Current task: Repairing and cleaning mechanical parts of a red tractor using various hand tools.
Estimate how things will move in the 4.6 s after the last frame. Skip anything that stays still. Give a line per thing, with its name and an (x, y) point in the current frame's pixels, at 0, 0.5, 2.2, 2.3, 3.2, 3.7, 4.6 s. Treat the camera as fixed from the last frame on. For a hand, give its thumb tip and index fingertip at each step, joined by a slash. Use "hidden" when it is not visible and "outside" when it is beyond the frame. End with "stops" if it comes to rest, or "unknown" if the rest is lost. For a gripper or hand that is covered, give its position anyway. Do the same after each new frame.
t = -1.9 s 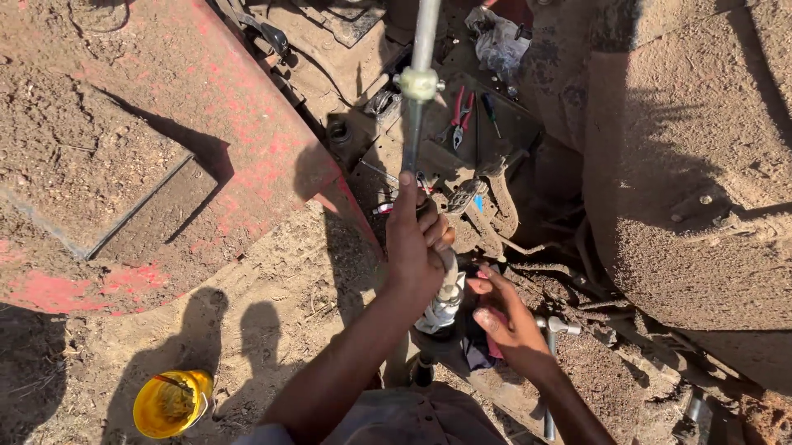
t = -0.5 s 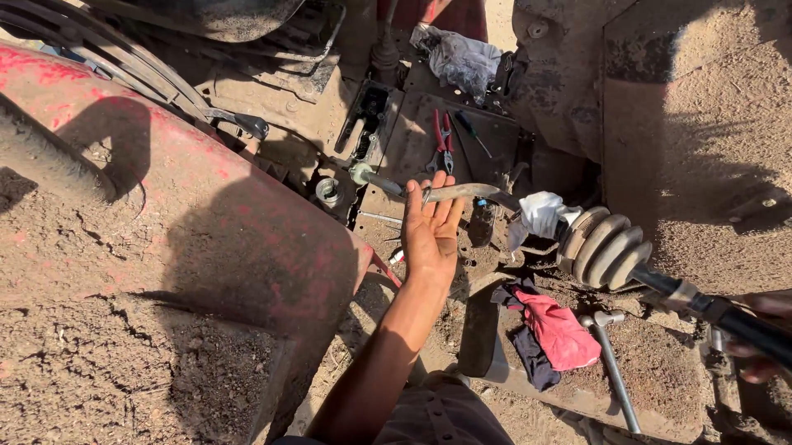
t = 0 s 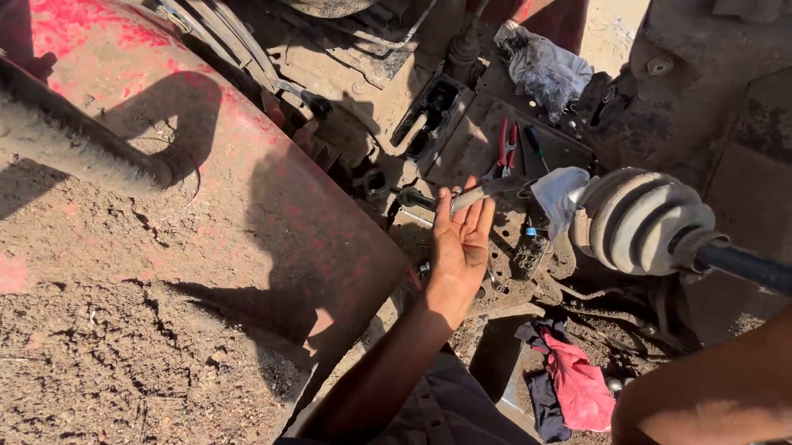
gear shift lever with rubber boot: (643, 222) (455, 22) (430, 59) (413, 66) (354, 128) (332, 75) (316, 89)
left hand: (440, 191)/(466, 181) (384, 161)/(414, 151) (395, 136)/(404, 132) (389, 147)/(399, 142) (367, 187)/(361, 181) (360, 203)/(359, 194) (354, 177)/(344, 176)

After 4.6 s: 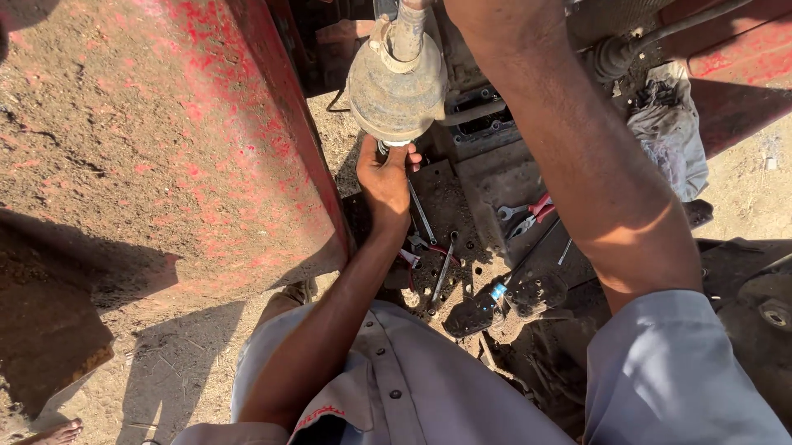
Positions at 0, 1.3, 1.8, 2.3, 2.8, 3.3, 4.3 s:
gear shift lever with rubber boot: (396, 87) (390, 100) (385, 115) (392, 98) stops
crumpled clear plastic bag: (676, 161) (676, 161) (676, 161) (676, 161) (676, 161) (676, 161) (666, 119)
left hand: (399, 136)/(390, 124) (387, 154)/(386, 138) (374, 153)/(385, 145) (396, 193)/(396, 182) (446, 240)/(457, 237) (540, 204)/(544, 197) (683, 95)/(672, 86)
right hand: (576, 35)/(531, 31) outside (457, 97)/(449, 92) (435, 208)/(434, 200) (466, 306)/(463, 291) (572, 254)/(574, 242) (689, 128)/(702, 114)

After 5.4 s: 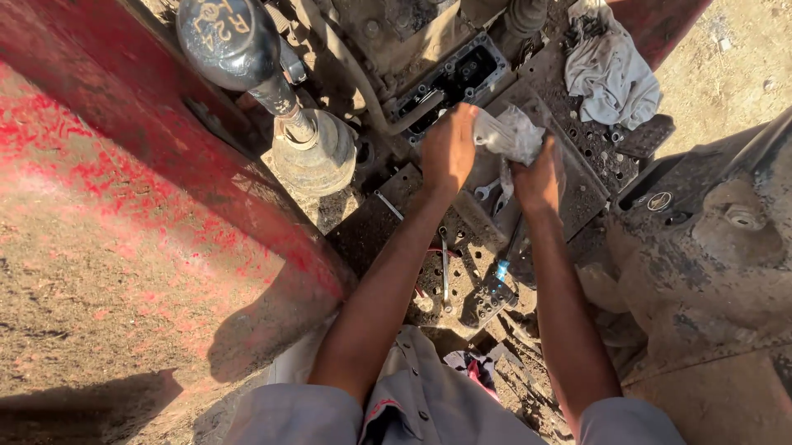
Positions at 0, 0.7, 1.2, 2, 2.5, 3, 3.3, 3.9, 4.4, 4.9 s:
crumpled clear plastic bag: (511, 133) (558, 154) (544, 176) stops
small grey wiping rag: hidden (509, 204) (481, 240) (409, 215) (422, 213) (407, 206) (400, 215) (392, 212) (367, 207) (361, 207)
left hand: (478, 113)/(473, 116) (534, 162)/(520, 133) (489, 203)/(460, 166) (414, 206)/(404, 180) (442, 194)/(430, 167) (424, 190)/(414, 174) (411, 200)/(412, 196) (392, 205)/(389, 197) (362, 189)/(341, 174) (360, 194)/(353, 182)
right hand: (509, 156)/(543, 132) (546, 181)/(573, 173) (492, 198)/(473, 193) (445, 216)/(403, 209) (456, 209)/(409, 213) (438, 215)/(423, 200) (425, 240)/(414, 207) (428, 236)/(420, 224) (358, 174)/(357, 164) (367, 159)/(366, 146)

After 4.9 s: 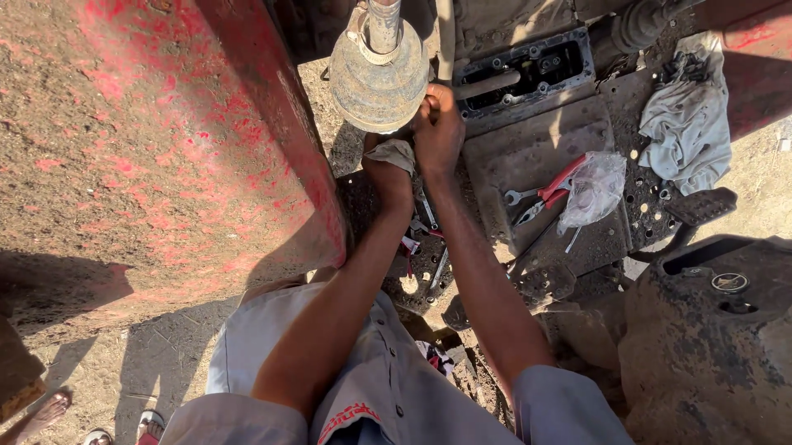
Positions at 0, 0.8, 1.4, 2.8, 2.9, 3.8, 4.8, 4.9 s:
crumpled clear plastic bag: (594, 189) (594, 189) (594, 189) (594, 189) (594, 189) (594, 189) (582, 215) (588, 215)
small grey wiping rag: (392, 153) hidden hidden hidden hidden hidden (428, 264) (430, 274)
left hand: (397, 140)/(394, 124) (387, 125)/(375, 109) (400, 146)/(388, 135) (403, 135)/(393, 123) (405, 136)/(396, 124) (393, 146)/(384, 138) (430, 197)/(430, 196) (439, 208)/(443, 214)
right hand: (422, 103)/(428, 88) (411, 107)/(418, 100) (397, 118)/(404, 103) (394, 127)/(393, 112) (391, 126)/(390, 109) (433, 188)/(432, 177) (579, 233)/(586, 224) (606, 234)/(612, 225)

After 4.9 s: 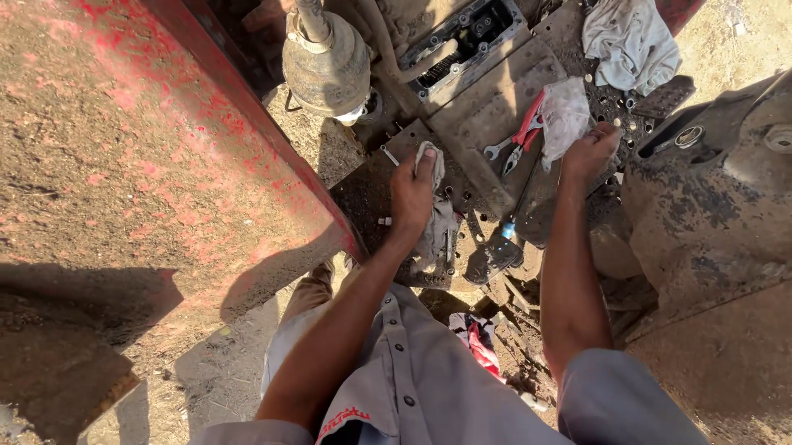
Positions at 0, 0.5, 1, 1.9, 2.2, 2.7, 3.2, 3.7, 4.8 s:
gear shift lever with rubber boot: (325, 67) (325, 67) (325, 67) (325, 67) (325, 67) (320, 72) (316, 65) (309, 49) (302, 45)
green and black screwdriver: hidden (585, 127) (455, 175) (490, 120) (405, 96) (385, 82) (424, 105) (425, 169) (425, 169)
crumpled clear plastic bag: (564, 116) (544, 111) stops
small grey wiping rag: (436, 210) (452, 201) (441, 179) (426, 186) (418, 186) (406, 191) stops
left hand: (424, 152)/(431, 160) (451, 165)/(444, 156) (446, 156)/(455, 154) (449, 186)/(435, 162) (405, 161)/(389, 147) (355, 129)/(341, 122) (360, 117)/(349, 110) (353, 104)/(339, 95) (348, 110)/(331, 98)
right hand: (590, 134)/(593, 124) (568, 141)/(595, 147) (463, 195)/(454, 196) (478, 110)/(483, 121) (397, 101)/(403, 91) (377, 98)/(378, 83) (406, 96)/(422, 96) (414, 35)/(431, 57) unknown

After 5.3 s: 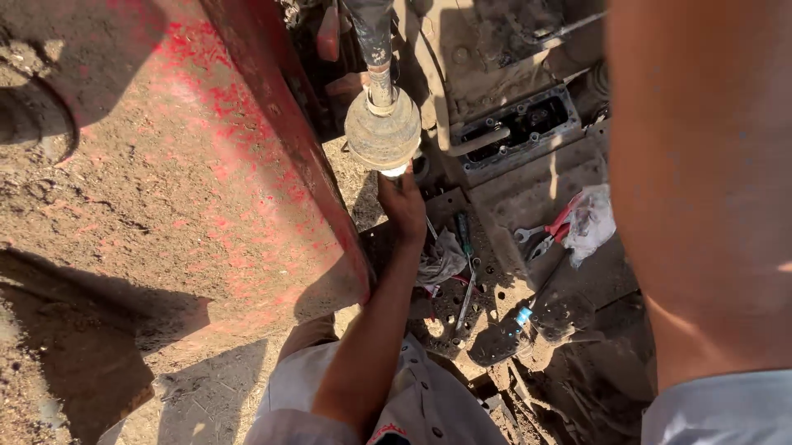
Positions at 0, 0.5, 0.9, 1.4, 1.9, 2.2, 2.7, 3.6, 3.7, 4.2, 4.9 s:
gear shift lever with rubber boot: (382, 127) (381, 131) (372, 137) (374, 136) (372, 142) (372, 144) (374, 139) (374, 142) stops
green and black screwdriver: (467, 241) (467, 241) (474, 237) (484, 233) (495, 227) (463, 174) (434, 160) (432, 161) (433, 165) (434, 166) (431, 157)
left hand: (406, 162)/(399, 152) (406, 180)/(386, 165) (402, 188)/(394, 177) (406, 189)/(397, 177) (417, 194)/(405, 171) (425, 196)/(407, 177) (409, 182)/(397, 176) (402, 186)/(390, 187) (408, 185)/(401, 186) (414, 185)/(411, 183) (408, 186)/(393, 187)

